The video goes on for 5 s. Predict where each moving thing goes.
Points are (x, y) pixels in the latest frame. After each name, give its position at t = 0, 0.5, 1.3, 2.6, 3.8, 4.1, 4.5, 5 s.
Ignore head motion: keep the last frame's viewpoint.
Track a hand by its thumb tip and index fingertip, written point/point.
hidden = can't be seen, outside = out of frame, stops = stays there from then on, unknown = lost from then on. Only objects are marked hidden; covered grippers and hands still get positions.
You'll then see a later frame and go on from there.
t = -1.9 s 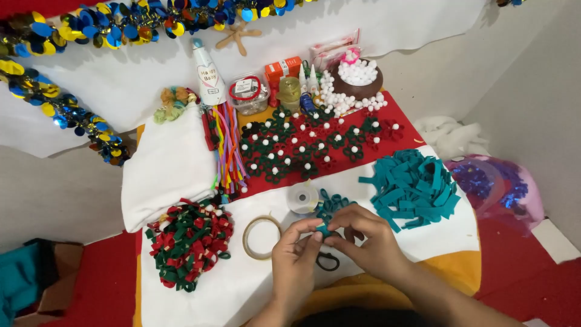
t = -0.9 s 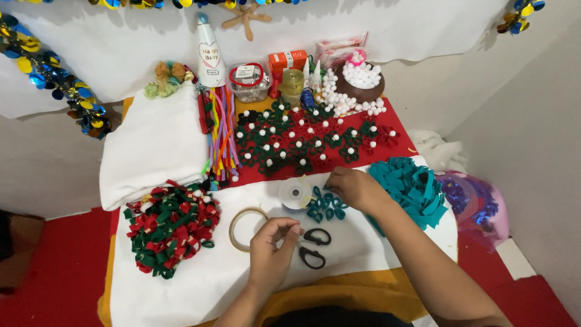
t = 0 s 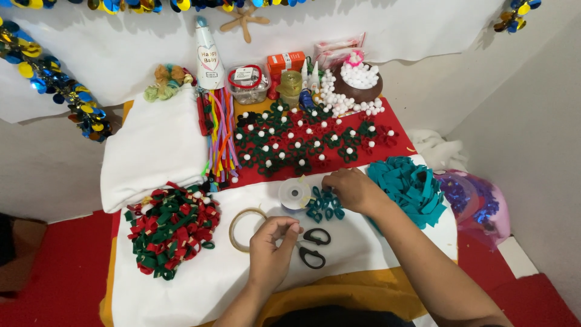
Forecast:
left hand: (296, 230)/(299, 224) (286, 224)/(288, 222) (267, 221)/(266, 213) (269, 224)/(266, 214) stops
right hand: (338, 193)/(329, 190) (346, 199)/(349, 198) (282, 239)/(280, 236) (532, 150)/(544, 168) (441, 151)/(440, 152) (412, 153)/(415, 154) (424, 145)/(419, 150) (456, 132)/(443, 140)

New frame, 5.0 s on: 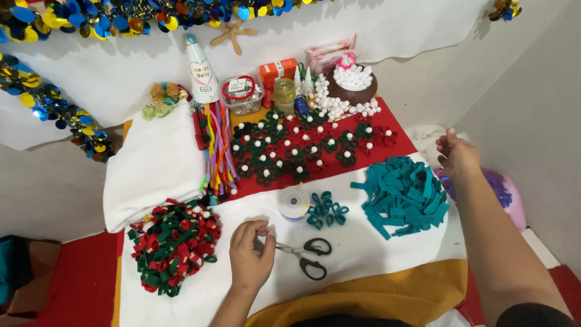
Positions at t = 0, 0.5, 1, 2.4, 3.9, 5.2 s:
right hand: (454, 128)/(442, 137) (445, 136)/(441, 132) (449, 136)/(440, 146) (449, 153)/(447, 146) (444, 164)/(442, 166) (453, 169)/(450, 171)

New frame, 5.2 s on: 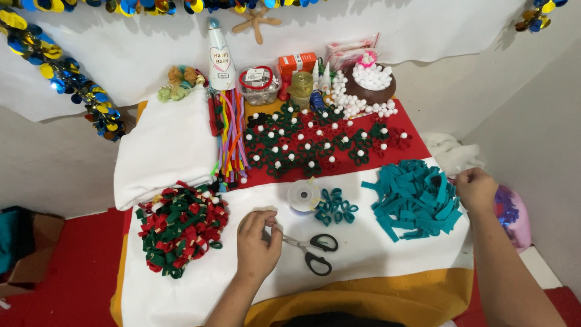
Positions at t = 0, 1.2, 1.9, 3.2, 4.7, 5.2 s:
black-handled scissors: (306, 246) (306, 246) (306, 246) (306, 246) (316, 260) (377, 216)
yellow tape roll: (253, 223) (253, 223) (253, 223) hidden (269, 221) (284, 241)
teal felt strip: (369, 185) (369, 185) (369, 185) (378, 161) hidden hidden
left hand: (276, 228)/(276, 215) (275, 227)/(276, 214) (277, 228)/(276, 214) (287, 225)/(283, 214) (282, 248)/(274, 243) (287, 269)/(293, 253)
right hand: (464, 178)/(462, 180) (459, 178)/(461, 181) (474, 167)/(482, 159) (386, 171)/(388, 167) (332, 270)/(327, 248) (369, 244)/(372, 195)

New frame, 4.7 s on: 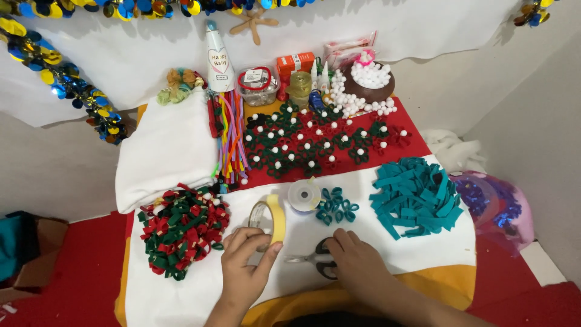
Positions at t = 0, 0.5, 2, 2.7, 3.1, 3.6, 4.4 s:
black-handled scissors: (316, 259) (375, 213) (375, 200) (329, 249) (334, 246) (347, 237) (349, 239)
yellow tape roll: (268, 221) (284, 241) (305, 242) (300, 251) (300, 248) (301, 249) (309, 255)
left hand: (281, 248)/(273, 243) (286, 268)/(293, 253) (303, 245)/(296, 238) (306, 237)/(309, 233) (295, 231)/(303, 229) (297, 225)/(302, 211) (309, 227)/(309, 224)
right hand: (332, 268)/(326, 246) (368, 241)/(370, 192) (349, 220)/(366, 178) (313, 271)/(321, 238) (321, 262)/(325, 236) (336, 255)/(345, 241) (350, 265)/(371, 246)

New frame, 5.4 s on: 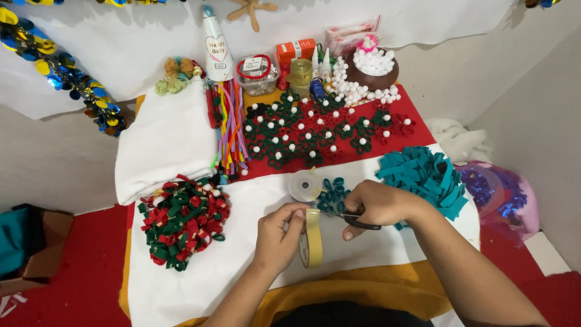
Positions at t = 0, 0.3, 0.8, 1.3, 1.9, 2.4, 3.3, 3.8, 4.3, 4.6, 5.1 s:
black-handled scissors: (347, 216) (346, 215) (346, 214) (346, 213) (347, 212) (346, 209) (354, 205) (354, 205) (351, 217) (351, 220) (344, 238)
yellow tape roll: (310, 243) (311, 243) (313, 244) (312, 244) (313, 243) (310, 240) (307, 230) (308, 231) stops
small piece of yellow tape: hidden hidden hidden hidden hidden hidden (318, 197) (319, 197) (315, 212) (315, 216) (305, 195)
left hand: (300, 214)/(309, 209) (302, 215)/(308, 206) (306, 220)/(304, 206) (305, 219)/(303, 207) (309, 223)/(304, 208) (311, 238)/(289, 200) (318, 246)/(301, 205) (319, 249)/(301, 202) (306, 216)/(305, 208) (307, 219)/(308, 217) (287, 210)/(298, 212)
right hand: (346, 238)/(372, 223) (346, 238)/(371, 222) (347, 237)/(370, 222) (348, 235)/(369, 222) (350, 235)/(371, 219) (349, 233)/(370, 216) (352, 229)/(377, 212) (353, 230)/(375, 214) (354, 245)/(377, 223) (355, 248)/(378, 225) (344, 271)/(345, 254)

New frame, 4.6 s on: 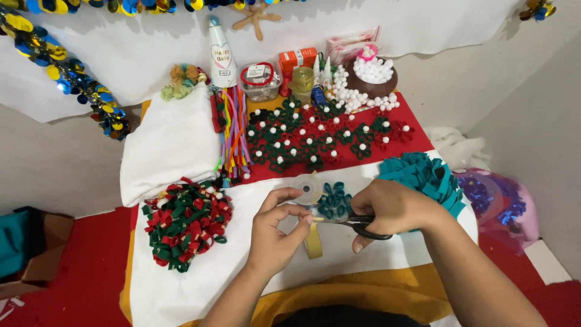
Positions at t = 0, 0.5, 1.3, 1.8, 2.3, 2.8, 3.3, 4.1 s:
black-handled scissors: (352, 223) (345, 240) (341, 236) (339, 234) (338, 232) (347, 222) (358, 216) (356, 219)
small piece of yellow tape: (317, 219) (307, 198) (316, 201) (316, 200) (312, 204) (293, 195) hidden hidden
left hand: (309, 222)/(309, 219) (289, 212)/(300, 214) (303, 222)/(312, 212) (303, 222)/(313, 210) (304, 223)/(313, 210) (291, 205)/(293, 198) (286, 203)/(289, 201) (295, 200)/(291, 202)
right hand: (356, 251)/(379, 228) (344, 273)/(346, 256) (334, 259)/(345, 258) (332, 260)/(346, 257) (328, 263)/(350, 255) (337, 247)/(346, 238) (346, 241)/(355, 232) (343, 249)/(360, 237)

